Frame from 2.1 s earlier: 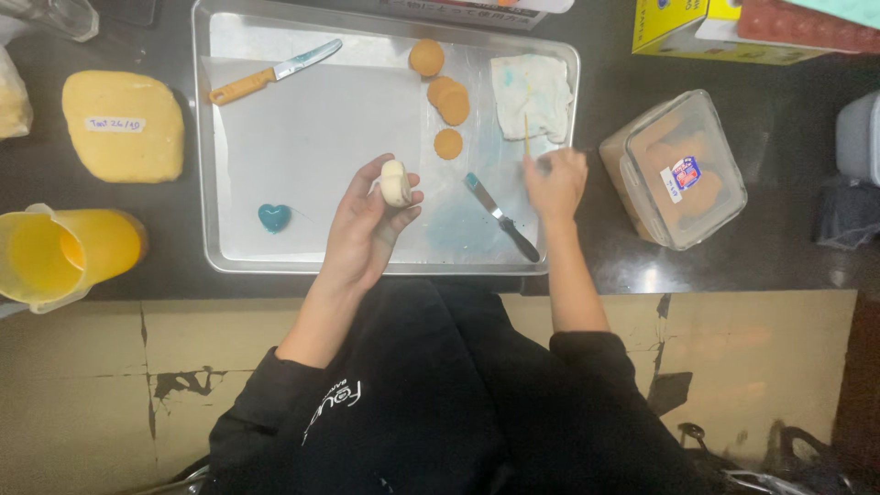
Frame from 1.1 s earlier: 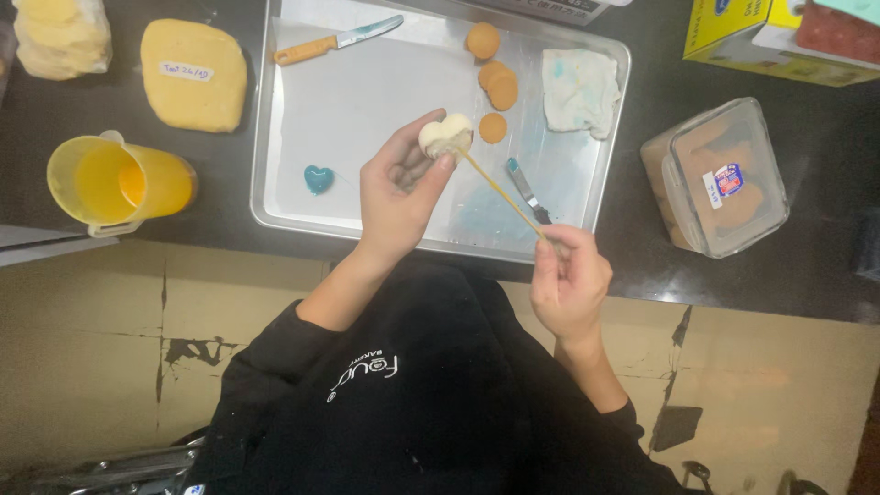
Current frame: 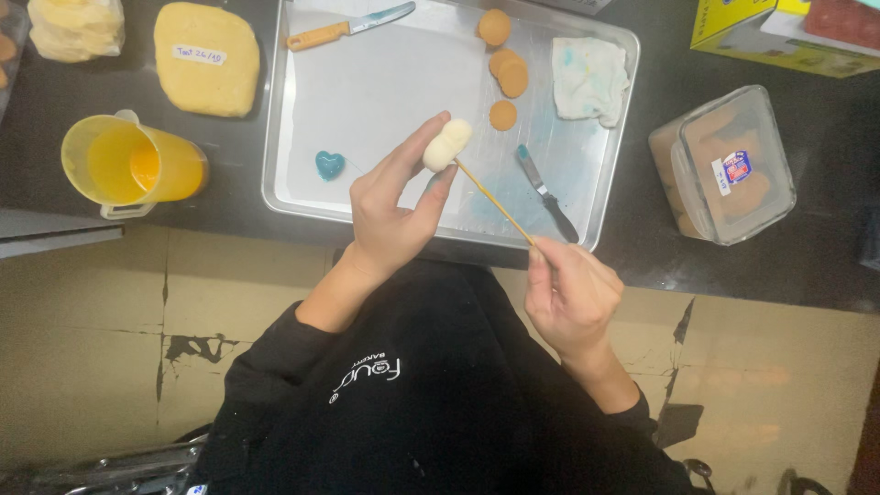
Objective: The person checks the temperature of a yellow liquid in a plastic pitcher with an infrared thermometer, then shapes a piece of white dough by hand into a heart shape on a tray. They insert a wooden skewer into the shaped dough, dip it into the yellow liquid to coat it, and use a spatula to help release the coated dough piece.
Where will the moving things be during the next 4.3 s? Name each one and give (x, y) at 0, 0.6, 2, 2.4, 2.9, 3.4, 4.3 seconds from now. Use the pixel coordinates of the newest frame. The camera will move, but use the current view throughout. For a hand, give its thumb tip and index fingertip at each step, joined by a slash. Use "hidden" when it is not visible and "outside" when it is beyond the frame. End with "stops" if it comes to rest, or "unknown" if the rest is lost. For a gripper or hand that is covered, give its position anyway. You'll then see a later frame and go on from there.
heart-shaped dough piece: (447, 144) (516, 206) (669, 131) (750, 141) (739, 111) (557, 111) (421, 147)
wooden skewer: (496, 205) hidden (647, 190) (717, 206) (709, 185) (626, 138) (494, 145)
plastic pitcher of yellow glaze: (129, 164) (129, 164) (129, 164) (129, 164) (129, 164) (129, 164) (184, 184)
left hand: (450, 168)/(439, 116) (445, 207)/(456, 155) (589, 142)/(606, 109) (580, 98)/(599, 72) (568, 122)/(589, 101) (210, 217)/(166, 216) (162, 216)/(145, 198)
right hand: (535, 243)/(539, 239) (534, 221)/(523, 205) (636, 240)/(625, 238) (696, 266)/(686, 260) (691, 242)/(678, 233) (673, 154)/(660, 145) (553, 140)/(533, 146)

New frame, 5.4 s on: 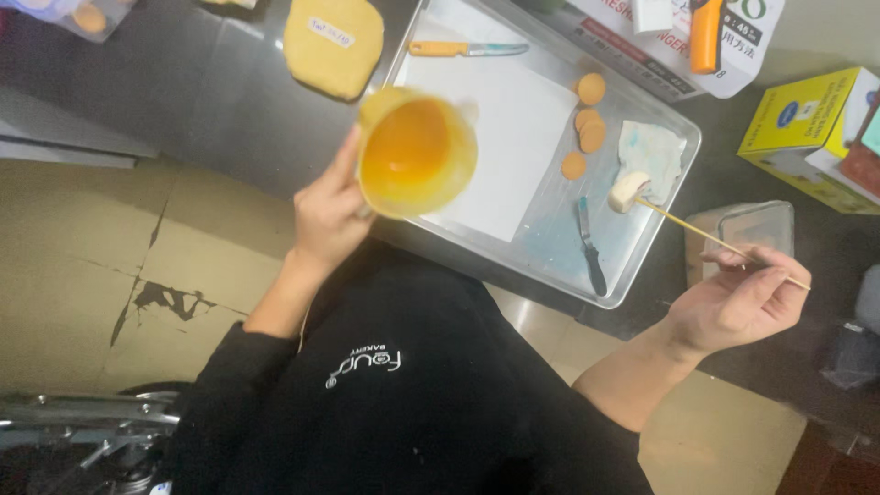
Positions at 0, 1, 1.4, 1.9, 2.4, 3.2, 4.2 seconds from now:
heart-shaped dough piece: (628, 191) (620, 239) (540, 174) (510, 169) (506, 165) (578, 179) (640, 229)
wooden skewer: (718, 242) (760, 307) (618, 208) (557, 154) (556, 152) (637, 181) hidden
plastic pitcher of yellow glaze: (417, 153) (508, 152) (513, 159) (499, 152) (497, 157) (514, 167) (543, 193)
left hand: (392, 196)/(385, 185) (438, 209)/(427, 210) (451, 217)/(440, 218) (458, 219)/(448, 220) (449, 221)/(445, 221) (460, 219)/(443, 222) (494, 235)/(473, 224)
right hand: (785, 271)/(759, 259) outside/(842, 340) (640, 221)/(643, 210) (550, 156)/(549, 154) (550, 155)/(547, 149) (657, 189)/(650, 175) (663, 225)/(658, 205)

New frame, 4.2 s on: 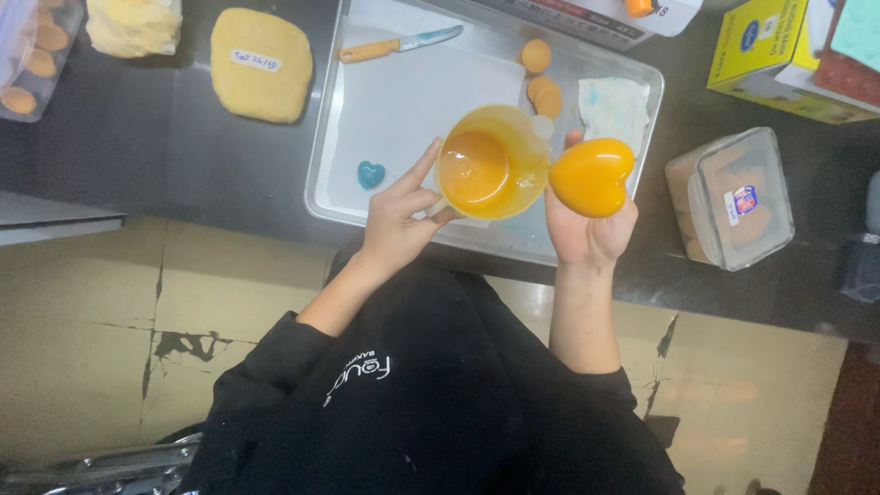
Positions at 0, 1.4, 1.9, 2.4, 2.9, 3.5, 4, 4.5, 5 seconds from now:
heart-shaped dough piece: (593, 177) (706, 170) (701, 157) (710, 145) (705, 141) (692, 145) (695, 160) (712, 164) (645, 172)
wooden skewer: hidden (722, 200) (737, 194) (749, 201) (735, 198) (728, 191) (721, 197) (730, 197) (664, 201)
plastic pitcher of yellow glaze: (491, 164) (640, 171) (634, 166) (641, 163) (645, 163) (645, 163) (645, 163) (641, 166) (636, 167)
left hand: (454, 215)/(431, 210) (591, 194)/(593, 180) (586, 191)/(587, 177) (576, 189)/(591, 154) (534, 204)/(544, 184) (551, 196)/(558, 180) (572, 186)/(578, 168) (588, 188)/(592, 156) (589, 198)/(603, 141)
right hand: (615, 168)/(604, 150) (728, 214)/(726, 208) (772, 225)/(765, 211) (792, 243)/(779, 226) (767, 244)/(755, 227) (767, 229)/(755, 214) (744, 224)/(740, 215) (742, 217)/(739, 210) (684, 215)/(680, 210)

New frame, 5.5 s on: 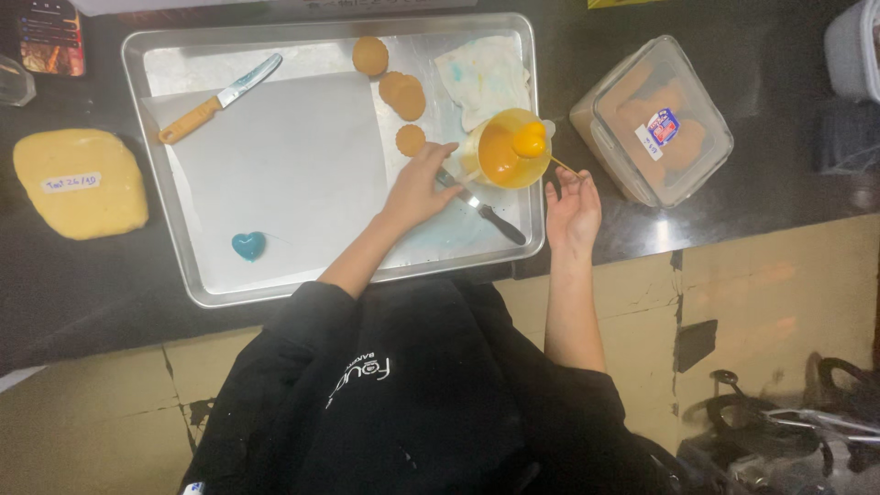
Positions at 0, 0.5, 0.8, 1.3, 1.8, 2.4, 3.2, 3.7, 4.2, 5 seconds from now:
heart-shaped dough piece: (529, 139) (530, 145) (532, 143) (536, 142) (537, 142) (540, 147) (537, 155) (519, 156) (524, 160) (531, 147)
white cloth with blue stains: (483, 77) (483, 77) (483, 77) (483, 77) (483, 77) (483, 77) (483, 77) (504, 65) (496, 68) (496, 68)
round brown cookie: (410, 140) (408, 142) (406, 147) (409, 143) (409, 143) (407, 144) hidden hidden (412, 107) (412, 107)
left hand: (458, 191)/(451, 143) (409, 158)/(397, 133) (398, 162)/(403, 150) (350, 228)/(313, 167) (343, 231)/(305, 170) (401, 162)/(386, 138) (462, 112)/(439, 92) (486, 74)/(490, 40) (431, 167)/(435, 152) (492, 219)/(486, 205)
right hand: (590, 174)/(583, 170) (590, 178)/(584, 172) (591, 178)/(584, 172) (591, 177)/(586, 173) (594, 177)/(590, 172) (598, 182)/(591, 176) (591, 185)/(584, 179) (587, 187)/(580, 183) (588, 193)/(581, 185) (597, 186)/(590, 182)

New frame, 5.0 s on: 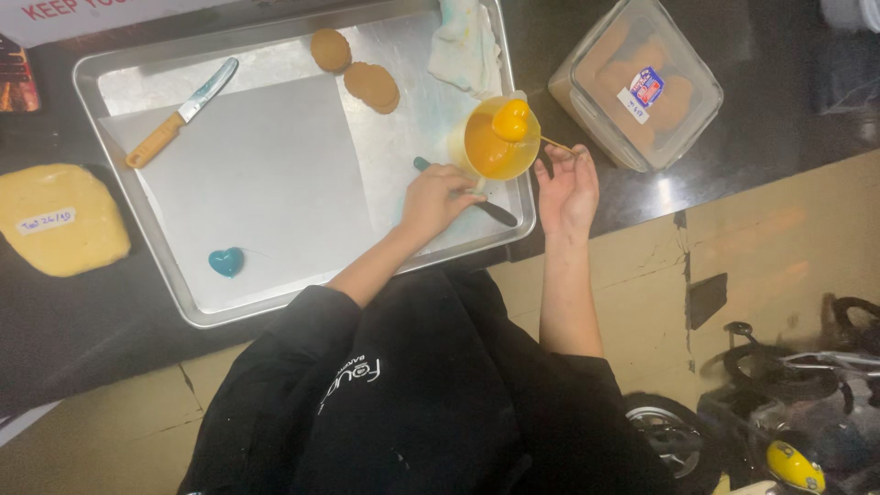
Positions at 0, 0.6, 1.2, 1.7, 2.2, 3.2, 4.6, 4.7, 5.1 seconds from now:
heart-shaped dough piece: (512, 121) (523, 113) (530, 104) (537, 100) (587, 85) (649, 78) (590, 118) (580, 115) (530, 115)
wooden skewer: (557, 144) (562, 136) (565, 130) (569, 128) (597, 123) (613, 120) (614, 151) (607, 146) (556, 143)
left hand: (479, 201)/(472, 187) (474, 206)/(477, 187) (426, 255)/(420, 224) stops
right hand: (584, 154)/(576, 150) (595, 151)/(587, 146) (590, 146)/(585, 140) (591, 143)/(586, 137) (599, 138)/(597, 126) (609, 133)/(615, 114) (623, 163)/(621, 155) (616, 158)/(613, 151) (579, 154)/(575, 149)

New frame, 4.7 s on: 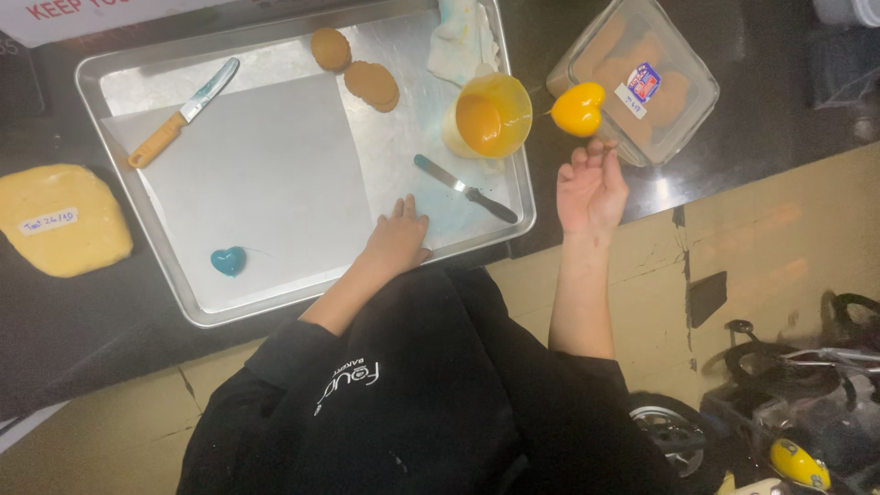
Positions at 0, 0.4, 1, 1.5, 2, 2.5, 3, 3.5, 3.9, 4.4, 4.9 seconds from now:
heart-shaped dough piece: (577, 110) (528, 111) (557, 131) (592, 108) (530, 64) (519, 76) (525, 78) (528, 196) (499, 214) (481, 75) (511, 81)
wooden skewer: (605, 140) (554, 138) (580, 157) (619, 143) (571, 107) (580, 119) (561, 116) (536, 132) (514, 147) (482, 168) (495, 172)
left hand: (426, 256)/(419, 223) (426, 256)/(420, 221) (425, 256)/(419, 223) (426, 255)/(418, 223) (425, 256)/(417, 223) (425, 255)/(419, 223) (432, 250)/(427, 221) (503, 206)/(515, 180) (492, 215)/(499, 192) (480, 165)/(479, 165) (486, 170)/(493, 163)
right hand: (614, 151)/(610, 145) (577, 149)/(572, 143) (602, 167)/(598, 162) (627, 154)/(624, 146) (612, 140)/(602, 128) (631, 147)/(616, 133) (598, 143)/(588, 138) (531, 185)/(518, 169) (508, 191)/(497, 183) (485, 199)/(481, 190) (494, 197)/(488, 189)

